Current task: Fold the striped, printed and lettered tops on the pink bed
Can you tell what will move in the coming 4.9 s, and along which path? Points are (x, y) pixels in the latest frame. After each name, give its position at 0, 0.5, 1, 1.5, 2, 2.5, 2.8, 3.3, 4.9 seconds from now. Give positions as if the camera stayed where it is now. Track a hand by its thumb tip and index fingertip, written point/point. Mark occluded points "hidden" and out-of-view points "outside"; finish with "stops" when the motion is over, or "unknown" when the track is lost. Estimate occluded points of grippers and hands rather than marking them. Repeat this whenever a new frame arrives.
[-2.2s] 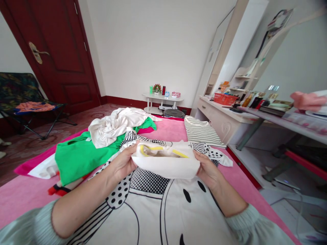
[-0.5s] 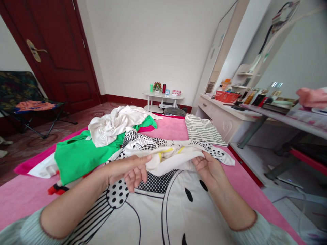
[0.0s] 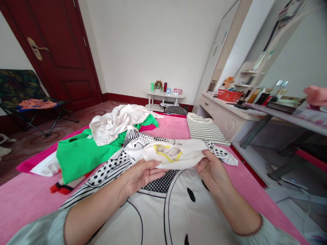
black-and-white cartoon print T-shirt: (163, 182) (164, 181) (164, 184) (163, 183) (163, 181) (161, 185) (161, 184) (164, 168) (170, 164)
left hand: (160, 162)/(163, 158) (149, 156)/(153, 139) (144, 154)/(151, 144) (143, 150)/(146, 140) (147, 150)/(147, 139) (151, 162)/(155, 160) (143, 167)/(148, 164) (154, 128)/(156, 126) (163, 141)/(162, 138)
right hand: (200, 147)/(199, 141) (191, 152)/(192, 142) (196, 149)/(191, 152) (197, 150)/(195, 147) (190, 162)/(190, 152) unknown

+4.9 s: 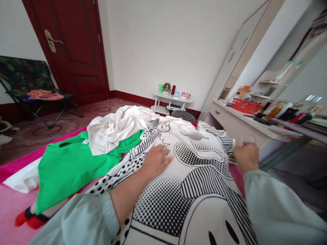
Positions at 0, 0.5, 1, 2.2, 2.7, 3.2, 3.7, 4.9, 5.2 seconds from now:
black-and-white cartoon print T-shirt: (176, 184) (173, 177) (170, 178) (170, 177) (170, 176) (170, 176) (170, 178) (171, 176) (169, 175)
left hand: (172, 157)/(170, 152) (171, 157)/(171, 152) (162, 149)/(164, 145) unknown
right hand: (238, 146)/(242, 144) (210, 141)/(218, 141) (174, 154)/(177, 147) (176, 154)/(177, 148) (176, 154)/(177, 148) (175, 154)/(177, 148) (175, 154)/(176, 147) (196, 136)/(198, 134) (180, 146)/(182, 140)

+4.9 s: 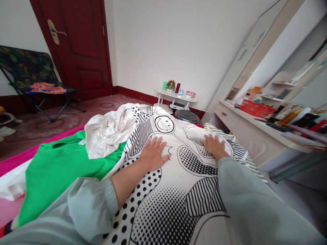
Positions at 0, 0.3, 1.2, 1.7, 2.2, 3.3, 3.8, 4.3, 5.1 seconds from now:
black-and-white cartoon print T-shirt: (174, 182) (172, 182) (177, 214) (180, 224) (177, 201) (173, 188) (173, 185) (176, 194) (171, 197)
left hand: (172, 155)/(167, 142) (171, 154)/(166, 142) (145, 198)/(149, 171) (169, 203)/(168, 177) (154, 193)/(156, 169) (139, 114)/(132, 102) (138, 112)/(134, 110) (191, 133)/(191, 122) (75, 242)/(71, 240)
right hand: (202, 139)/(203, 137) (185, 150)/(187, 143) outside outside/(230, 216) (211, 197)/(208, 180) (185, 173)/(186, 162) (185, 173)/(186, 162) (188, 173)/(188, 163) (184, 150)/(184, 144)

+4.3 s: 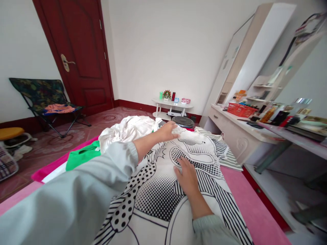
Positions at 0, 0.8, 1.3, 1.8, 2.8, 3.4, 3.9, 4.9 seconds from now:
black-and-white cartoon print T-shirt: (168, 182) (162, 183) (168, 183) (175, 174) (178, 174) (179, 175) (175, 174) (178, 176)
left hand: (175, 135)/(175, 128) (102, 205)/(99, 205) unknown
right hand: (177, 167)/(177, 159) (174, 150)/(175, 145) (175, 134)/(176, 132) (179, 148)/(181, 144) (188, 138)/(187, 139) (186, 138)/(184, 136) (179, 132)/(176, 129) (168, 130)/(167, 129)

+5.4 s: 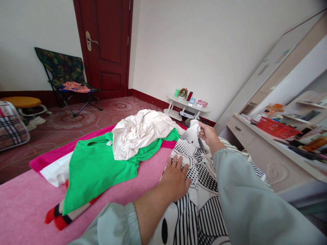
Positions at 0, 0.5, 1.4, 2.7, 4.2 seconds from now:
black-and-white cartoon print T-shirt: (195, 193) (194, 193) (194, 192) (213, 222) outside
right hand: (198, 122)/(198, 127) (196, 131)/(194, 128) unknown

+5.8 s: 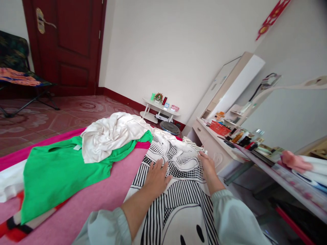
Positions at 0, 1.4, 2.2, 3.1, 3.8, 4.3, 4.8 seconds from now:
black-and-white cartoon print T-shirt: (176, 184) (164, 193) (163, 182) (160, 182) (164, 180) (164, 182) (164, 183)
left hand: (171, 175)/(168, 162) (163, 163)/(164, 157) (169, 178)/(171, 170) (160, 162)/(163, 155) (167, 149)/(168, 148) (170, 149)/(164, 143) (163, 147)/(162, 146)
right hand: (196, 154)/(197, 151) (181, 175)/(179, 175) (188, 140)/(188, 139) (165, 158)/(170, 151) (169, 156)/(170, 151) (182, 146)/(181, 142) (176, 140)/(177, 136)

